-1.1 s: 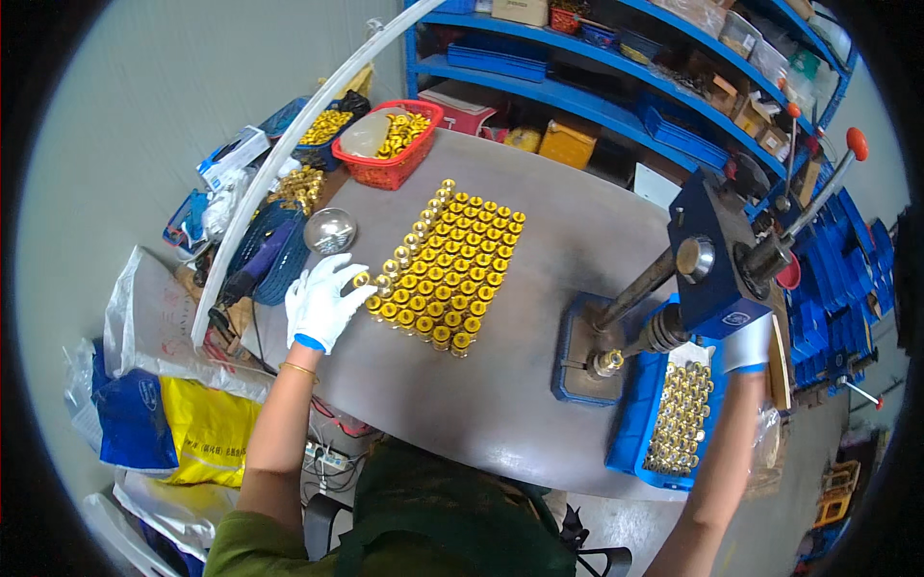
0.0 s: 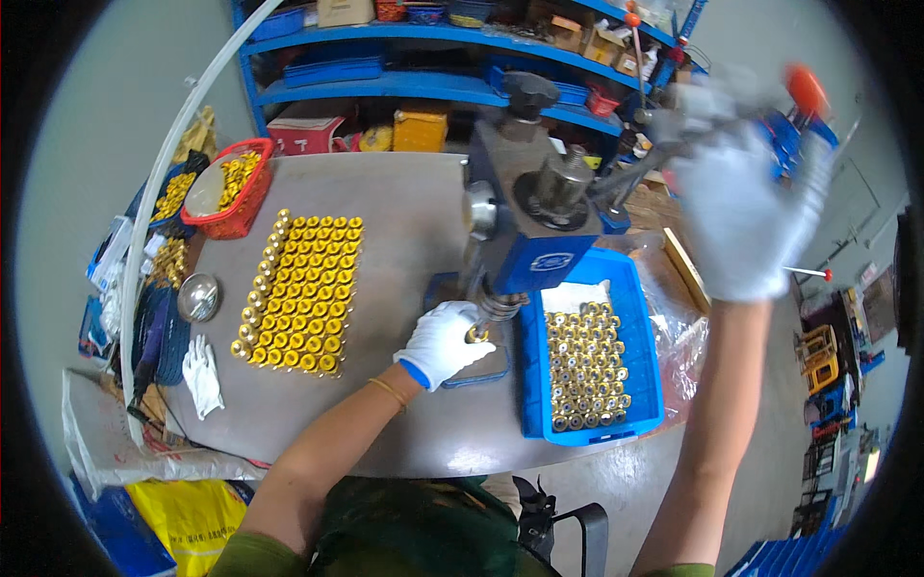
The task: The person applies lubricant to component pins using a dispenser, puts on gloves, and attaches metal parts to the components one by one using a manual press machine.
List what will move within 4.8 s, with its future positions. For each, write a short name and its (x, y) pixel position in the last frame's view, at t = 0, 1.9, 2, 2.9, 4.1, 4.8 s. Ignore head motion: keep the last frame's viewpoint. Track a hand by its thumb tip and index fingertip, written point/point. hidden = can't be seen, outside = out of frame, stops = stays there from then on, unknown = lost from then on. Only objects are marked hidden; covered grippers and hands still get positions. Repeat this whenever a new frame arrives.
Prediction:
press lever with orange knob: (707, 133) (697, 322) (661, 336) (671, 77) (671, 77) (609, 313)
brass valve component: (476, 335) hidden hidden (292, 213) stops
brass valve component: hidden (470, 336) (470, 336) (453, 293) (294, 224) (294, 224)
left hand: (491, 350)/(477, 324) (323, 225)/(308, 202) (341, 239)/(329, 214) (470, 315)/(463, 291) (446, 318)/(441, 284) (498, 347)/(484, 327)
right hand: (826, 161)/(747, 97) (803, 331)/(778, 287) (716, 378)/(718, 319) (625, 278)/(620, 279) (621, 212)/(591, 195) (595, 364)/(617, 324)

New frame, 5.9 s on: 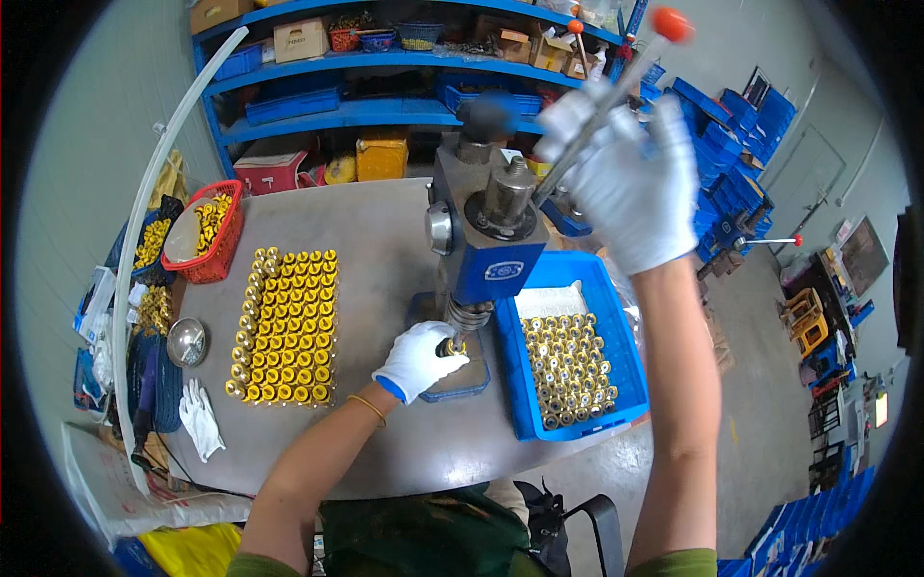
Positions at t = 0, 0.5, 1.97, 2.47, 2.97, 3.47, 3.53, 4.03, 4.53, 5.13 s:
press lever with orange knob: (602, 111) (630, 122) (694, 262) (590, 325) (612, 103) (612, 103) (612, 103) (612, 103) (657, 303) (700, 258)
brass valve component: (452, 346) (267, 275) stops
brass valve component: hidden hidden (453, 351) (446, 354) (412, 329) (263, 292) (262, 293) stops
left hand: (465, 359)/(452, 336) (284, 286)/(270, 275) (476, 358)/(462, 337) (471, 361)/(458, 341) (432, 342)/(419, 330) (275, 295)/(265, 278) (276, 298)/(266, 280) (370, 328)/(353, 296) (478, 359)/(462, 334) (479, 357)/(466, 336)
right hand: (674, 116)/(606, 98) (518, 314)/(524, 312) (717, 223)/(720, 197) (599, 386)/(590, 324) (544, 267)/(557, 270) (542, 305)/(542, 289) (549, 306)/(552, 292) (467, 364)/(482, 357) (768, 332)/(697, 286) (811, 295)/(756, 212)

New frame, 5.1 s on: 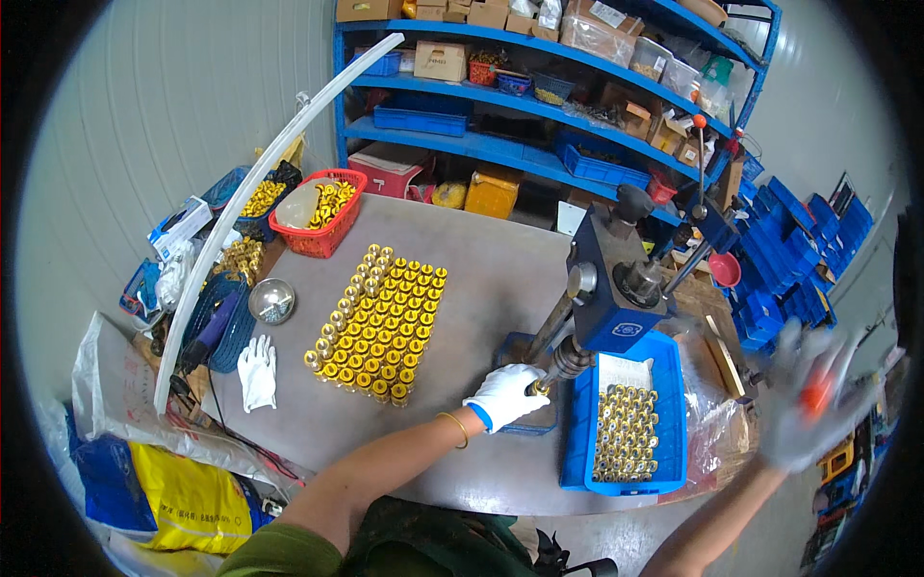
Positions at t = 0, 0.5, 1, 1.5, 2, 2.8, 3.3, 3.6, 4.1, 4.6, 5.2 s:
press lever with orange knob: (751, 343) (707, 202) (707, 202) (707, 202) (707, 202) (635, 379) (697, 198) (697, 198) (697, 198) (697, 198) (640, 386)
brass valve component: (539, 388) (440, 331) (350, 298) stops
brass valve component: hidden hidden hidden (557, 387) (528, 385) (526, 384) (524, 378) (416, 319) (343, 309) stops
brass valve component: hidden hidden hidden hidden hidden hidden hidden hidden (551, 388) (525, 387) (528, 386)
left hand: (542, 398)/(534, 377) (460, 347)/(450, 330) (359, 311)/(353, 289) (419, 328)/(414, 303) (530, 398)/(526, 367) (534, 398)/(527, 377) (531, 392)/(523, 369) (429, 330)/(419, 319) (351, 321)/(343, 306) (484, 383)/(477, 348) (537, 398)/(529, 378)
right hand: (829, 380)/(799, 309) (608, 387)/(618, 389) (603, 383)/(600, 367) (562, 388)/(571, 381) (650, 261)/(636, 253) (617, 426)/(648, 383) (627, 312)/(630, 314) (611, 386)/(628, 388) (552, 394)/(562, 389) (641, 269)/(625, 262) (625, 431)/(642, 396)

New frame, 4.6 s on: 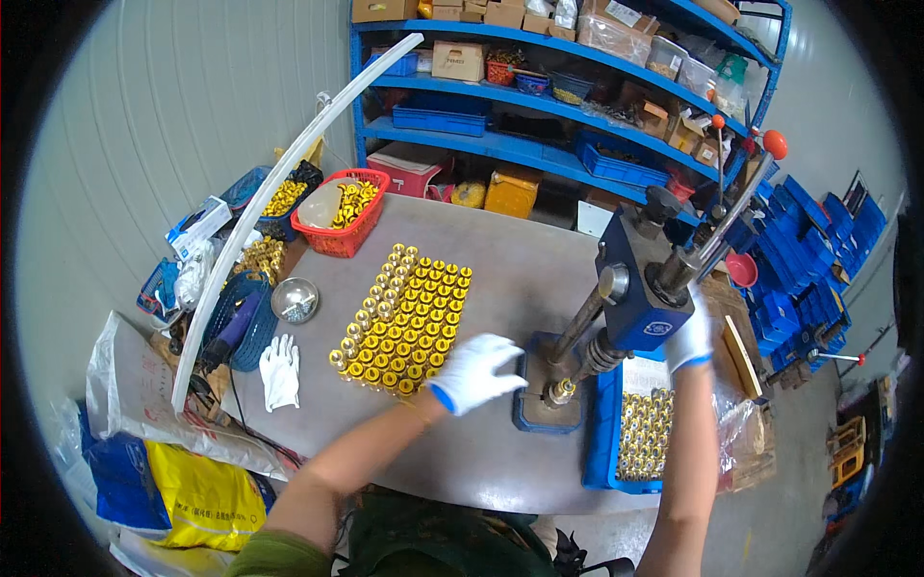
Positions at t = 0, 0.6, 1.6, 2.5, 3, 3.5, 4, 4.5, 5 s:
press lever with orange knob: (739, 205) (675, 391) (781, 282) (744, 204) (744, 204) (725, 388) (768, 364) (731, 202) (731, 202)
brass valve component: (562, 389) (564, 389) (567, 386) (381, 314) (377, 318) (380, 319) stops
brass valve component: hidden hidden hidden hidden (562, 390) (562, 388) (575, 388) (512, 353) (365, 331)
left hand: (522, 384)/(516, 350) (572, 401)/(565, 380) (570, 399)/(566, 377) (385, 324)/(380, 305) (379, 332)/(376, 313) (396, 335)/(381, 307) (577, 406)/(575, 371) (517, 367)/(511, 347) (371, 344)/(367, 325)
right hand: (679, 274)/(664, 267) (657, 436)/(676, 402) (881, 272)/(853, 233) (654, 365)/(654, 360) (584, 386)/(597, 386) (783, 414)/(757, 378) (865, 424)/(844, 320) (665, 368)/(676, 375) (674, 365)/(682, 379)

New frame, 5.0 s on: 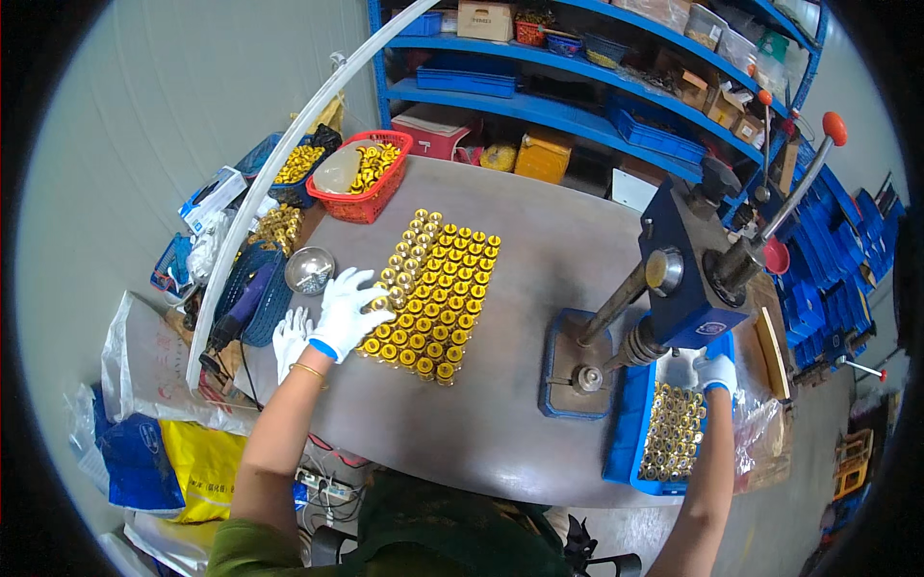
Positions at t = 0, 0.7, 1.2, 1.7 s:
press lever with orange knob: (798, 192) (798, 192) (750, 395) (801, 379)
left hand: (388, 317)/(384, 296) (462, 330)/(453, 298) (595, 391)/(585, 373) (593, 385)/(588, 358)
right hand: (704, 352)/(711, 368) (640, 356)/(644, 342) (771, 459)/(775, 404) (847, 440)/(850, 376)

